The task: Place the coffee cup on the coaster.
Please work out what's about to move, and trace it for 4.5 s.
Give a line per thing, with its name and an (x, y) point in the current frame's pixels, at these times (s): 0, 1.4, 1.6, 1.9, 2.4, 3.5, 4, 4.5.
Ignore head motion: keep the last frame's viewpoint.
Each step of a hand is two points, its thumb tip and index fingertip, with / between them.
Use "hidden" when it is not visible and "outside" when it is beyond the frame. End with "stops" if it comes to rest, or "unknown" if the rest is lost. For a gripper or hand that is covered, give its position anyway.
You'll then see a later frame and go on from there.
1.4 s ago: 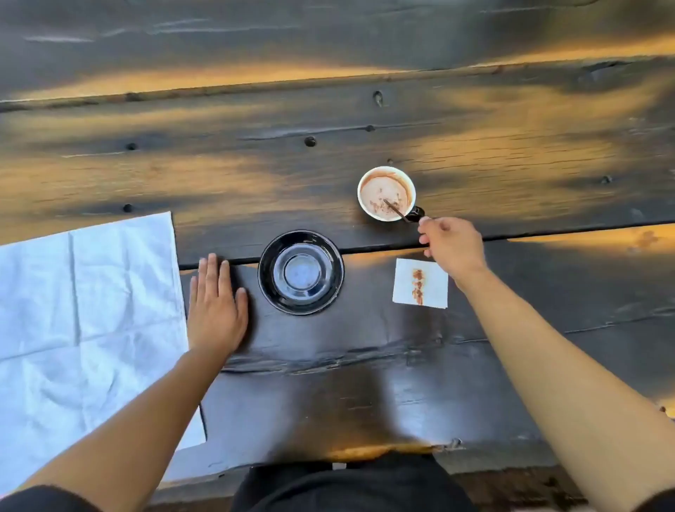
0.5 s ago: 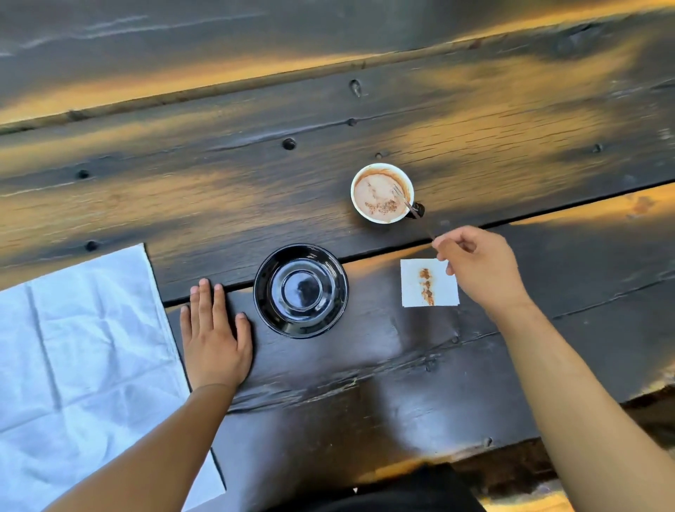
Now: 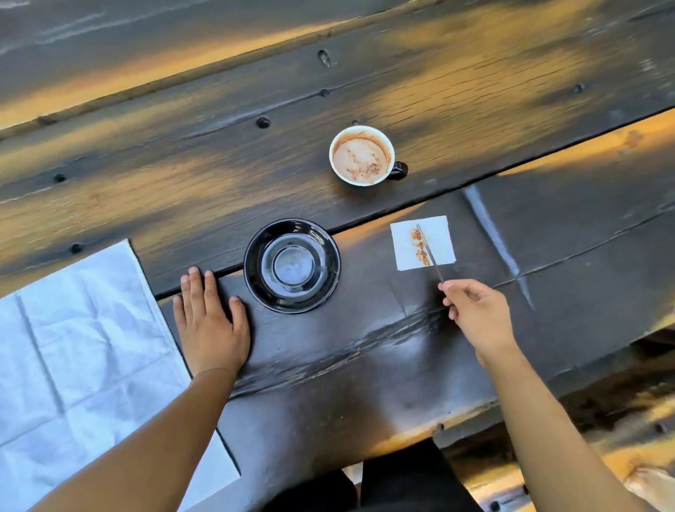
black coffee cup: (362, 157) (362, 157) (362, 157) (362, 157) (362, 158) (294, 223) (276, 257) (282, 259)
thin brown stir stick: (430, 254) (425, 274) stops
right hand: (447, 288)/(438, 289) (425, 167)/(414, 171) (410, 155)/(399, 163) (399, 164)/(395, 178) (396, 169)/(403, 184) (341, 222)/(349, 238) (318, 243)/(332, 261) (325, 247)/(333, 262)

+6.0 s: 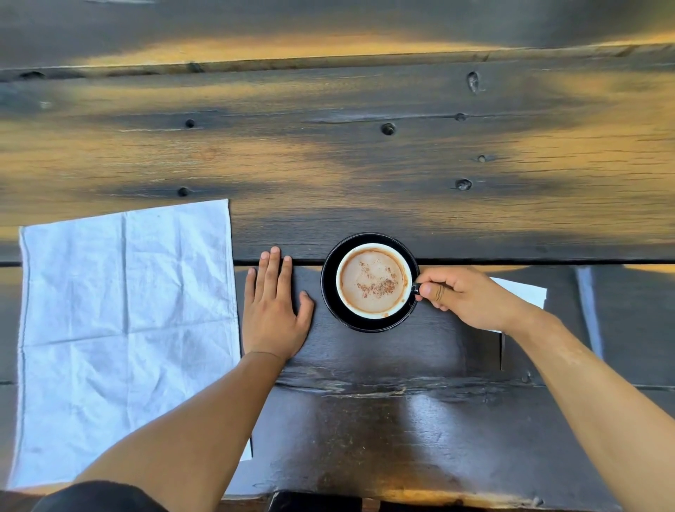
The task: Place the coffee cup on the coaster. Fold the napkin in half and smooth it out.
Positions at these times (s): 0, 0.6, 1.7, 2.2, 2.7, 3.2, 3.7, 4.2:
left hand: (300, 290)/(281, 257) (300, 291)/(281, 258) (272, 441)/(275, 402) outside outside outside (17, 508)/outside (33, 465)/(27, 460)
right hand: (420, 285)/(417, 300) (422, 284)/(409, 276) (410, 435)/(406, 419) outside outside outside (205, 504)/outside (179, 444)/(188, 452)

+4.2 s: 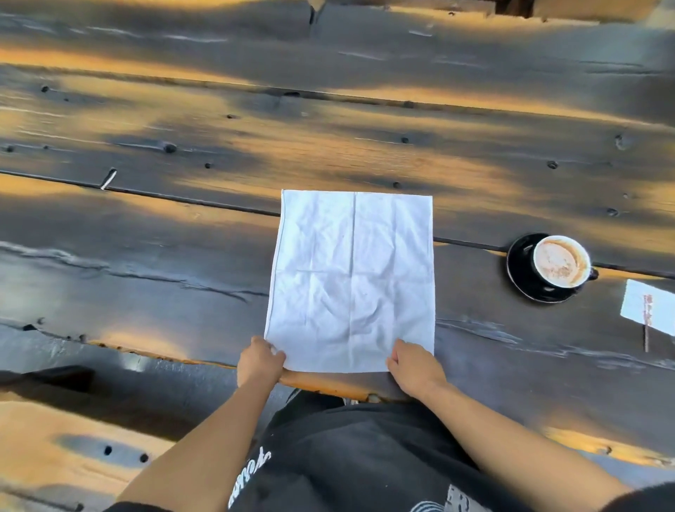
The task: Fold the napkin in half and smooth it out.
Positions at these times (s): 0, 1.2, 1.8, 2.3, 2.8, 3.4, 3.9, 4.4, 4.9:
left hand: (277, 355)/(269, 352) (294, 216)/(294, 203) (296, 211)/(300, 190) (296, 210)/(301, 190) (295, 209)/(301, 189) (295, 209)/(295, 190) (291, 262)/(286, 235) stops
right hand: (393, 357)/(399, 365) (312, 217)/(315, 210) (353, 217)/(364, 197) (349, 207)/(360, 191) (397, 219)/(407, 201) (379, 222)/(394, 205) (334, 259)/(342, 237) (318, 254)/(327, 233) (388, 269)/(401, 249)

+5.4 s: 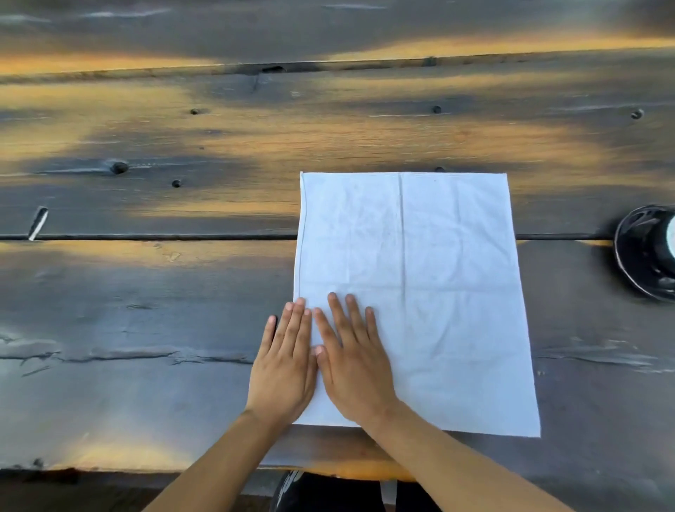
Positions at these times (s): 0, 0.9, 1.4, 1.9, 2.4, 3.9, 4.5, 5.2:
white cloth napkin: (405, 290) (405, 290) (405, 290) (405, 290) (405, 290) (407, 245) (417, 261) (408, 293)
left hand: (313, 346)/(304, 311) (313, 348)/(302, 311) (313, 348)/(303, 309) (312, 329)/(304, 309) (302, 207)/(291, 194) (299, 135)/(293, 139) (269, 198)/(274, 191) (292, 347)/(290, 348)
right hand: (323, 343)/(324, 308) (329, 351)/(332, 315) (474, 364)/(481, 326) (488, 342)/(489, 317) (505, 206)/(513, 191) (524, 134)/(519, 130) (565, 184)/(559, 171) (549, 339)/(542, 324)

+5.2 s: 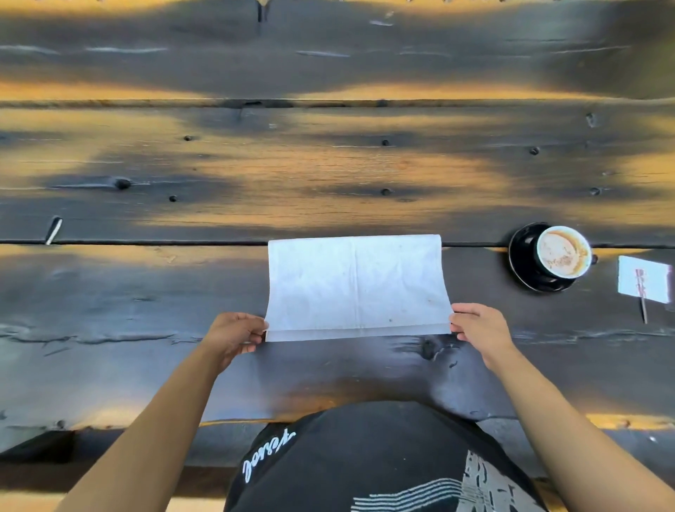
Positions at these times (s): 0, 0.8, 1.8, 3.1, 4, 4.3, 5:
left hand: (267, 328)/(265, 329) (269, 344)/(265, 345) (288, 286)/(281, 260) (294, 276)/(283, 247) (293, 277)/(282, 247) (293, 277)/(282, 246) (287, 310)/(278, 281)
right hand: (456, 320)/(453, 309) (452, 332)/(450, 327) (343, 275)/(346, 255) (399, 260)/(419, 237) (392, 267)/(411, 242) (399, 266)/(419, 243) (343, 310)/(355, 279)

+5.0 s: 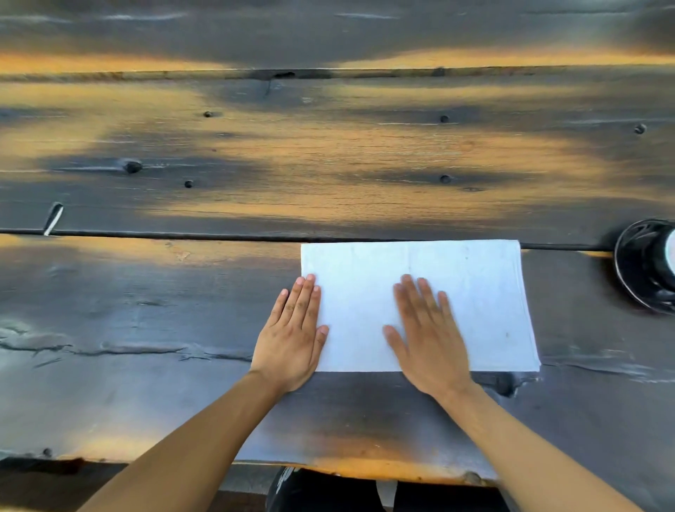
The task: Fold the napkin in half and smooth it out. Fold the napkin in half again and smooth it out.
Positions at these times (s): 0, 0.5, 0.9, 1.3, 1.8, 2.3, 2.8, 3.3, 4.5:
white cloth napkin: (413, 304) (413, 304) (413, 304) (413, 304) (413, 304) (414, 315) (408, 322) (382, 326) (349, 310)
left hand: (322, 324)/(311, 286) (323, 323)/(311, 286) (321, 324)/(311, 286) (322, 324)/(311, 287) (302, 338)/(289, 326) (316, 366)/(306, 368) (300, 367)/(295, 373) (351, 271)/(360, 290) (299, 277)/(300, 278)
right hand: (393, 326)/(407, 286) (389, 321)/(406, 286) (375, 330)/(376, 293) (465, 331)/(473, 295) (515, 345)/(537, 330) (511, 356)/(521, 348) (512, 331)/(507, 326) (408, 310)/(412, 283) (300, 368)/(299, 333)

